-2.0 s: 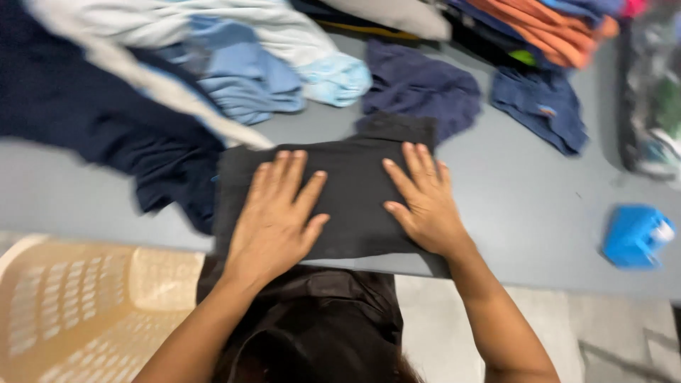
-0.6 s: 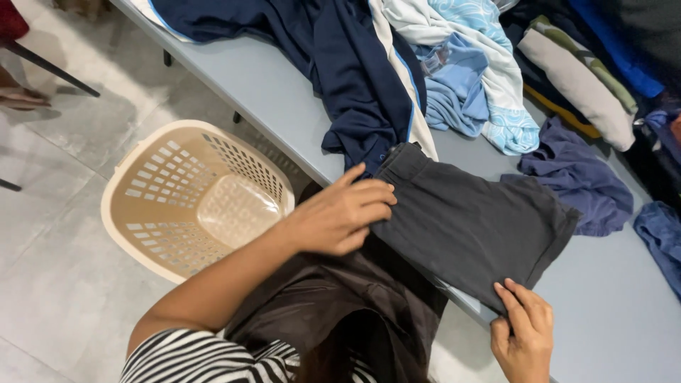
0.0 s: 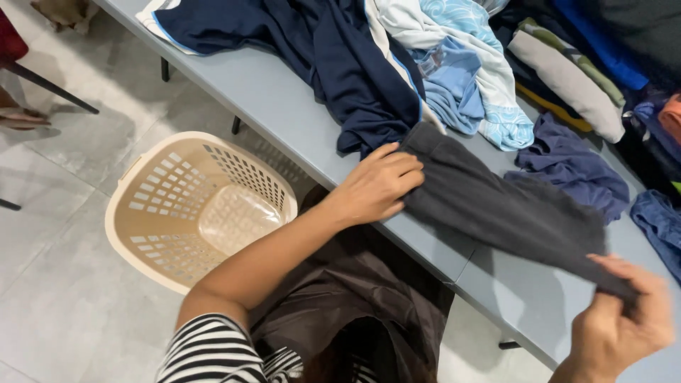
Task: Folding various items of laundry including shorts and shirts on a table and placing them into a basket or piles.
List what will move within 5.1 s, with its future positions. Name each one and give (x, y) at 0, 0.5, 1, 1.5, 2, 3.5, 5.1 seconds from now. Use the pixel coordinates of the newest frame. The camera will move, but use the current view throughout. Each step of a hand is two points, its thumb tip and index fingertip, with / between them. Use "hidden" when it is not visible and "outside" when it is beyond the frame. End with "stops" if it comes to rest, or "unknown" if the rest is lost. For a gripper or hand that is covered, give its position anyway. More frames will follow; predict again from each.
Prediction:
black shorts with crocodile print: (505, 211) (504, 268) (452, 207) (462, 212) (452, 218) (441, 221) (453, 206)
left hand: (401, 197)/(415, 181) (436, 187)/(452, 176) (412, 142)/(432, 128) (441, 183)/(453, 170) (426, 214)/(447, 175) (527, 208)/(521, 194) (502, 221)/(501, 238)
right hand: (610, 283)/(608, 269) (589, 304)/(620, 296) (545, 208)/(543, 192) (524, 224)/(530, 247) (553, 244)/(554, 254) (517, 303)/(520, 302) (576, 286)/(594, 252)

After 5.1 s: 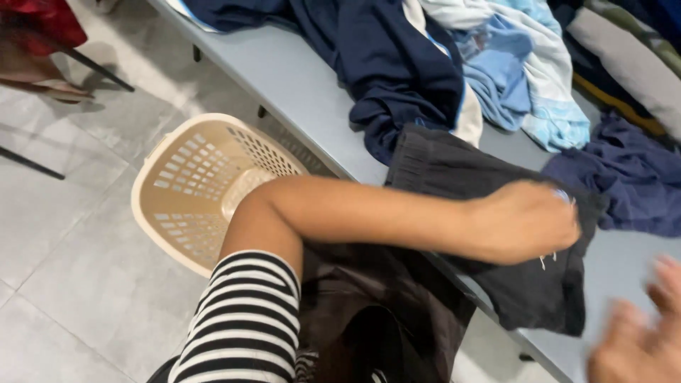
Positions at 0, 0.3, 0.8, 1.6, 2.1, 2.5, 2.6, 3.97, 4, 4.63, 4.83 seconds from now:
black shorts with crocodile print: (490, 202) (493, 219) (511, 217) (511, 242) (497, 291) (529, 338) (551, 315) (524, 262) (527, 264) (572, 281) (554, 266)
left hand: (547, 223)/(542, 242) (472, 224)/(500, 175) (483, 208)/(494, 170) (505, 205)/(496, 188) (493, 292)/(502, 274) (488, 292)/(484, 287) (541, 250)/(535, 246) (487, 218)/(489, 200) (489, 218)/(492, 202) (572, 233)/(604, 207) (547, 275)/(580, 236)
right hand: (631, 304)/(660, 268) (517, 244)/(531, 204) (552, 230)/(551, 190) (501, 306)/(489, 332) (490, 333)/(472, 326) outside/(572, 364) (629, 367)/(619, 382) (583, 275)/(632, 258) (585, 276)/(634, 259) (630, 310)/outside (552, 275)/(585, 242)

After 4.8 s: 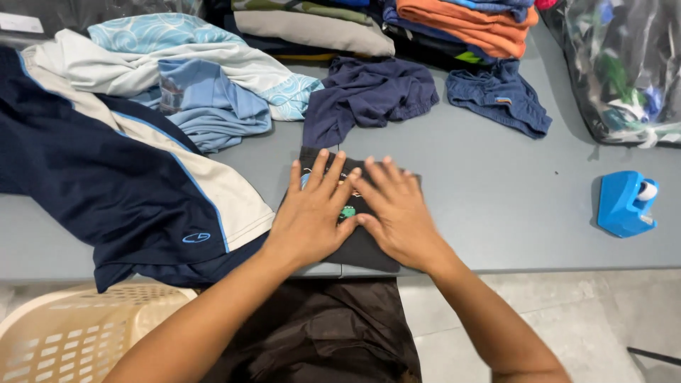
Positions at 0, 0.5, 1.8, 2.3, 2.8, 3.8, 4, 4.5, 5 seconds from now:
black shorts with crocodile print: (351, 211) (350, 211) hidden hidden outside stops
small purple-navy shorts: (370, 94) (370, 94) (370, 94) (370, 94) (370, 94) (370, 94) (369, 100) (328, 133) (315, 160)
navy athletic shorts with white stripes: (106, 165) (106, 165) (106, 165) (106, 165) (106, 165) (35, 190) (68, 189) (83, 183) (83, 183)
left hand: (361, 218)/(357, 172) (332, 185)/(303, 172) unknown
right hand: (359, 217)/(356, 176) (359, 221)/(356, 179) (377, 130)/(369, 107) (375, 126)/(369, 107) (377, 130)/(369, 114) (299, 192)/(292, 169) (352, 114)/(367, 96) (336, 138)/(341, 96) (392, 99)/(399, 75)

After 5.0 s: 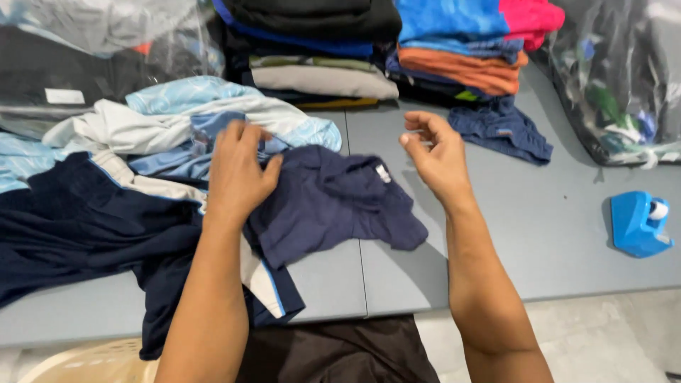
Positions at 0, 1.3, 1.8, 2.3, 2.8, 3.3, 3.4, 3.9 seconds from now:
small purple-navy shorts: (335, 200) (330, 190) (351, 194) (348, 211) (316, 210) (316, 223) (354, 245) (379, 316)
left hand: (282, 162)/(273, 147) (273, 162)/(298, 116) (292, 173)/(296, 144) (321, 180)/(326, 155) (263, 143)/(251, 147) (191, 124)/(246, 131) (179, 133)/(222, 140) (239, 180)/(181, 163)
right hand: (403, 140)/(408, 118) (374, 162)/(368, 159) (416, 145)/(385, 141) (389, 176)/(368, 155) (323, 216)/(319, 201) (436, 214)/(449, 209) (482, 203)/(494, 204) (603, 226)/(591, 220)

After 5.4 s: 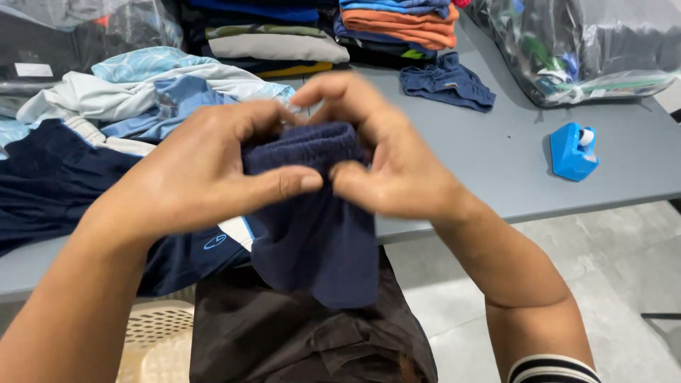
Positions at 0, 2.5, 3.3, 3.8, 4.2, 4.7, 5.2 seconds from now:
small purple-navy shorts: (314, 213) hidden outside outside outside outside outside
navy athletic shorts with white stripes: (75, 186) (75, 186) (75, 186) (75, 186) (75, 186) (75, 186) outside
right hand: (341, 167)/(299, 106) (323, 128)/(325, 130) (340, 125)/(348, 127) (365, 119)/(366, 119) (336, 124)/(332, 123) (327, 129)/(320, 128) (327, 126)/(321, 127)

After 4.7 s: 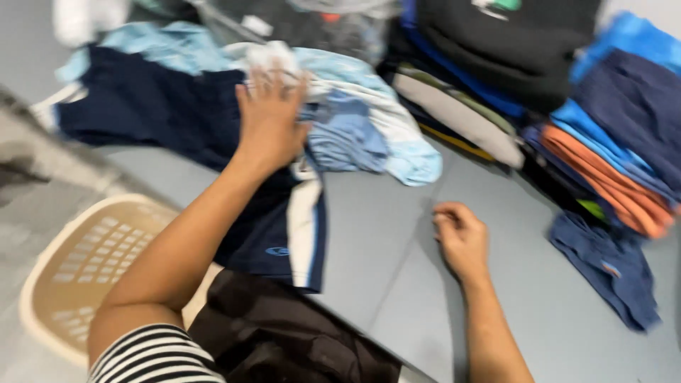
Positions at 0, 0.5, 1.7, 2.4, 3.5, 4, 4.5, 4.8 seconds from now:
navy athletic shorts with white stripes: (208, 138) (207, 158) (240, 186) (283, 220) (281, 255) (285, 276) (287, 284) (305, 268)
left hand: (310, 129)/(307, 73) (221, 95)/(208, 87) (290, 210)/(300, 204) (270, 257)/(248, 241) (165, 40)/(148, 27) (307, 233)/(327, 227) (276, 244)/(298, 234) (275, 219)/(276, 193)
right hand: (440, 219)/(435, 211) (443, 219)/(437, 214) (332, 249)/(339, 231) (428, 249)/(424, 239) unknown

